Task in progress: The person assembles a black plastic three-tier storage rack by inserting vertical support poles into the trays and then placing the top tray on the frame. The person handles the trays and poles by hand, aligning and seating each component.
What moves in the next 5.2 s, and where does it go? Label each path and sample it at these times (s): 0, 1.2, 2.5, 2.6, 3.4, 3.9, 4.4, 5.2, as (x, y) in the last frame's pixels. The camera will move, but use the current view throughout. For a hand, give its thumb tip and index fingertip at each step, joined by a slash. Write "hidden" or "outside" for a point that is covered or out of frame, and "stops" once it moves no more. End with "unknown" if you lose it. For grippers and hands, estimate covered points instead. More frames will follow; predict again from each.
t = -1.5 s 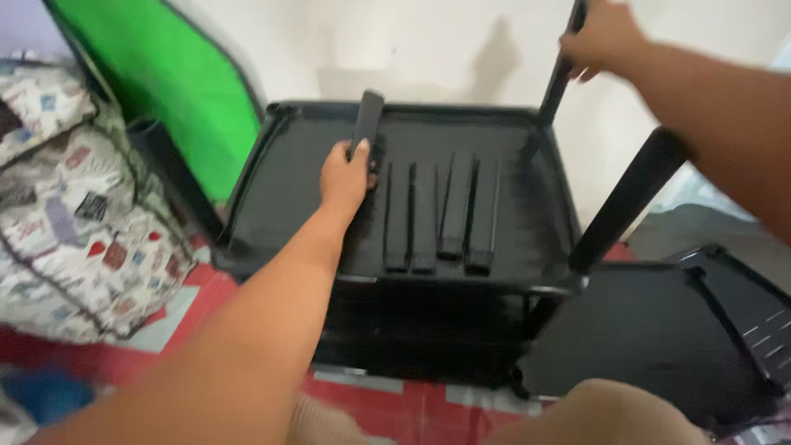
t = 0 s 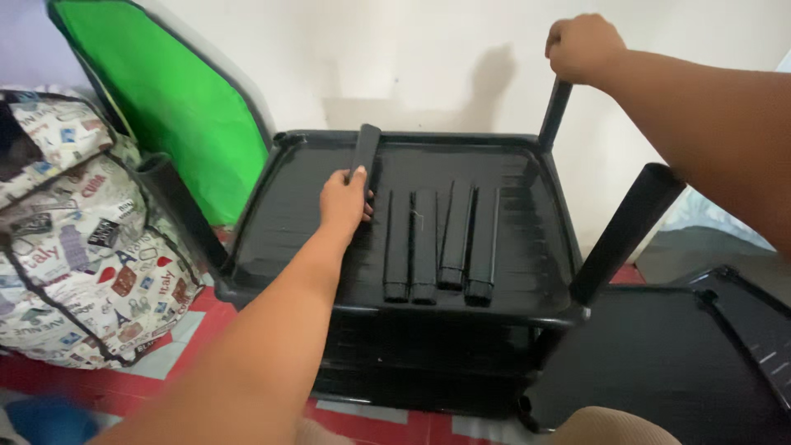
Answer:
black plastic support pole: (363, 161) (258, 149) (404, 162) (383, 154) (323, 150) (330, 146) (224, 130) (222, 121)
black plastic support pole: (559, 96) (577, 113) stops
black plastic tiered rack: (402, 266) (402, 266) (404, 287) (405, 293) (407, 303) stops
left hand: (361, 169)/(359, 174) (246, 133)/(227, 129) (336, 287)/(346, 300) (335, 294)/(353, 298) (333, 262)/(347, 280) (333, 179)/(322, 157) (246, 153)/(216, 133) (247, 143)/(207, 124)
right hand: (559, 52)/(552, 53) (598, 144)/(580, 128) (454, 129)/(455, 121) (424, 118)/(424, 102) (328, 142)/(339, 106) (322, 165)/(328, 125) (355, 280)/(354, 246) (474, 222)/(477, 193)

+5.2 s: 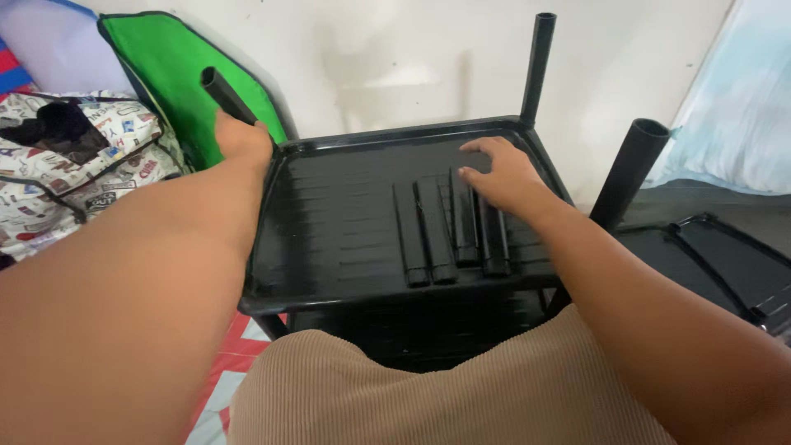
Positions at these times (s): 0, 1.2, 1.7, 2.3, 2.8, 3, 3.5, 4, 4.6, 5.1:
black plastic support pole: (235, 104) (260, 90) (258, 87) (269, 94) (264, 95) (259, 94) (271, 106) (260, 100) stops
left hand: (259, 123)/(222, 107) (265, 117)/(251, 105) (277, 128)/(255, 123) (259, 80)/(237, 41) (261, 75)/(243, 48) (258, 73)/(242, 44) (260, 57)/(251, 59) (223, 45)/(250, 64) (235, 56)/(240, 76) (429, 219)/(423, 195)
right hand: (463, 174)/(465, 150) (597, 100)/(590, 90) (624, 129)/(602, 126) (624, 132)/(601, 129) (631, 132)/(610, 128) (626, 137)/(608, 136) (630, 131)/(609, 132) (630, 128)/(609, 138) (632, 131)/(607, 130) (633, 152)/(630, 125)

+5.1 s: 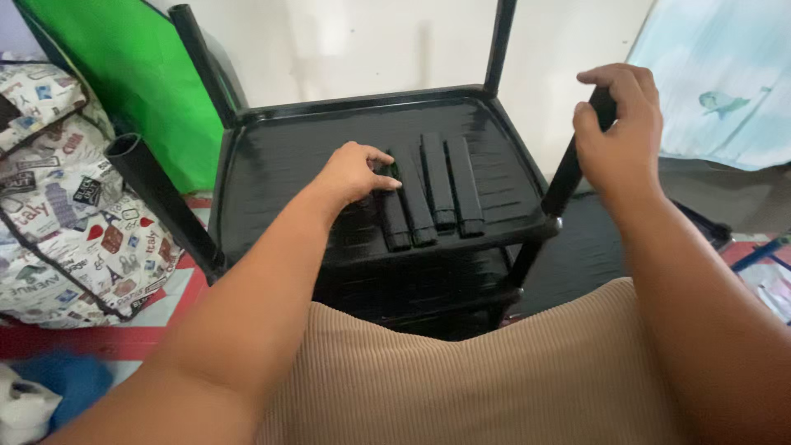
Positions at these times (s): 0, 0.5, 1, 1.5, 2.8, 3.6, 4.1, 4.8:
black plastic tiered rack: (377, 222) (377, 222) (377, 222) (379, 218) (376, 196) (379, 199) (379, 201) (372, 200)
left hand: (396, 187)/(388, 164) (389, 126)/(393, 127) (527, 257)/(507, 271) (425, 222)/(444, 242) (403, 208)/(406, 211) (401, 208)/(414, 219) (369, 213)/(356, 232) (394, 189)/(361, 166)
right hand: (585, 113)/(583, 88) (615, 127)/(660, 79) (591, 155)/(575, 163) (530, 168)/(525, 175) (504, 165)/(506, 164) (512, 160)/(511, 163) (523, 157)/(514, 161) (530, 159)/(514, 164)

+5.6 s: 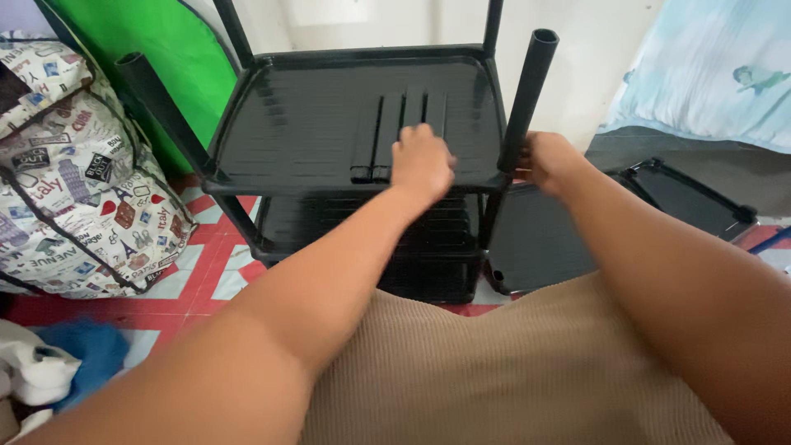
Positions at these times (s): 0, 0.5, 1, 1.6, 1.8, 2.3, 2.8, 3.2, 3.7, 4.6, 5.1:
black plastic tray: (550, 237) (550, 237) (550, 237) (550, 237) (550, 237) (602, 201) (621, 194) (624, 182) (676, 145) outside outside
left hand: (457, 163)/(446, 155) (441, 273)/(431, 277) (492, 282)/(499, 270) (566, 183)/(544, 177) (542, 198)/(527, 202) (508, 229)/(491, 237) (501, 236)/(481, 246) (525, 219)/(513, 224) (589, 182)/(565, 171) (683, 40)/(621, 44) outside
right hand: (523, 136)/(504, 144) (524, 153)/(513, 156) (556, 203)/(559, 207) (566, 250)/(580, 273) (567, 266)/(576, 283) (568, 277)/(567, 291) (585, 262)/(581, 269) (599, 251)/(594, 250) (616, 232)/(606, 224) (649, 158)/(639, 154) (642, 17)/(605, 21)

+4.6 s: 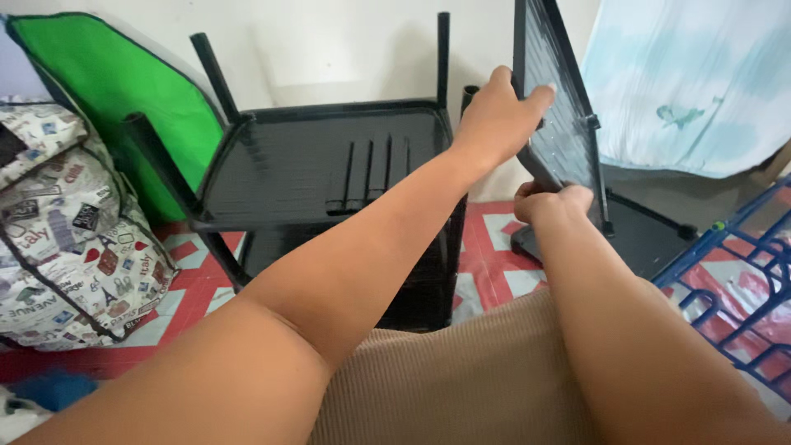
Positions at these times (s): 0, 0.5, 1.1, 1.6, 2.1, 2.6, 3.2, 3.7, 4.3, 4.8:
black plastic tray: (559, 105) (492, 47) (318, 60) (308, 75) (306, 75) (303, 75) (293, 74) (287, 74) (291, 70) (301, 54)
left hand: (550, 91)/(516, 93) (353, 18)/(362, 22) (112, 54)/(125, 62) (101, 68)/(118, 77) (88, 43)/(104, 55) (97, 53)/(126, 64) (89, 57)/(120, 65) (91, 63)/(128, 75) (94, 67)/(123, 85) (106, 79)/(135, 92)
right hand: (567, 181)/(559, 178) (523, 75)/(502, 77) (542, 37)/(524, 48) (511, 63)/(513, 70) unknown

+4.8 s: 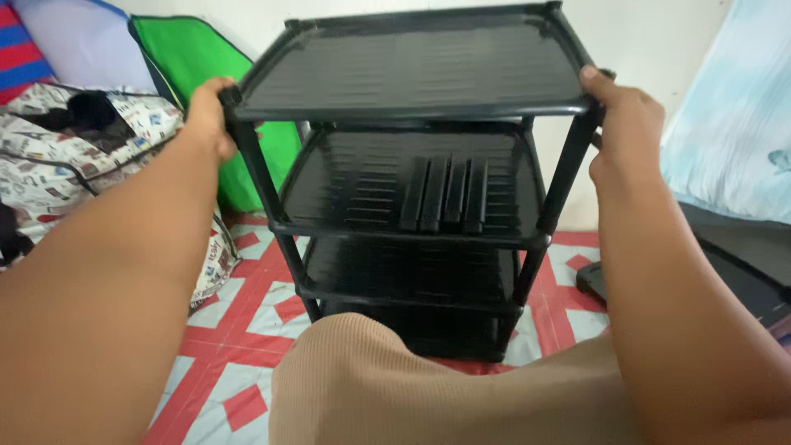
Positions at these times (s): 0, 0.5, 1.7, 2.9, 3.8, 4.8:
left hand: (223, 80)/(244, 93) (236, 81)/(253, 97) (234, 75)/(253, 96) (237, 76)/(252, 96) (234, 78)/(251, 91) (237, 78)/(259, 100)
right hand: (588, 74)/(591, 86) (588, 70)/(594, 86) (611, 48)/(581, 69) (598, 84)/(569, 99) (593, 81)/(571, 94) (607, 78)/(568, 108)

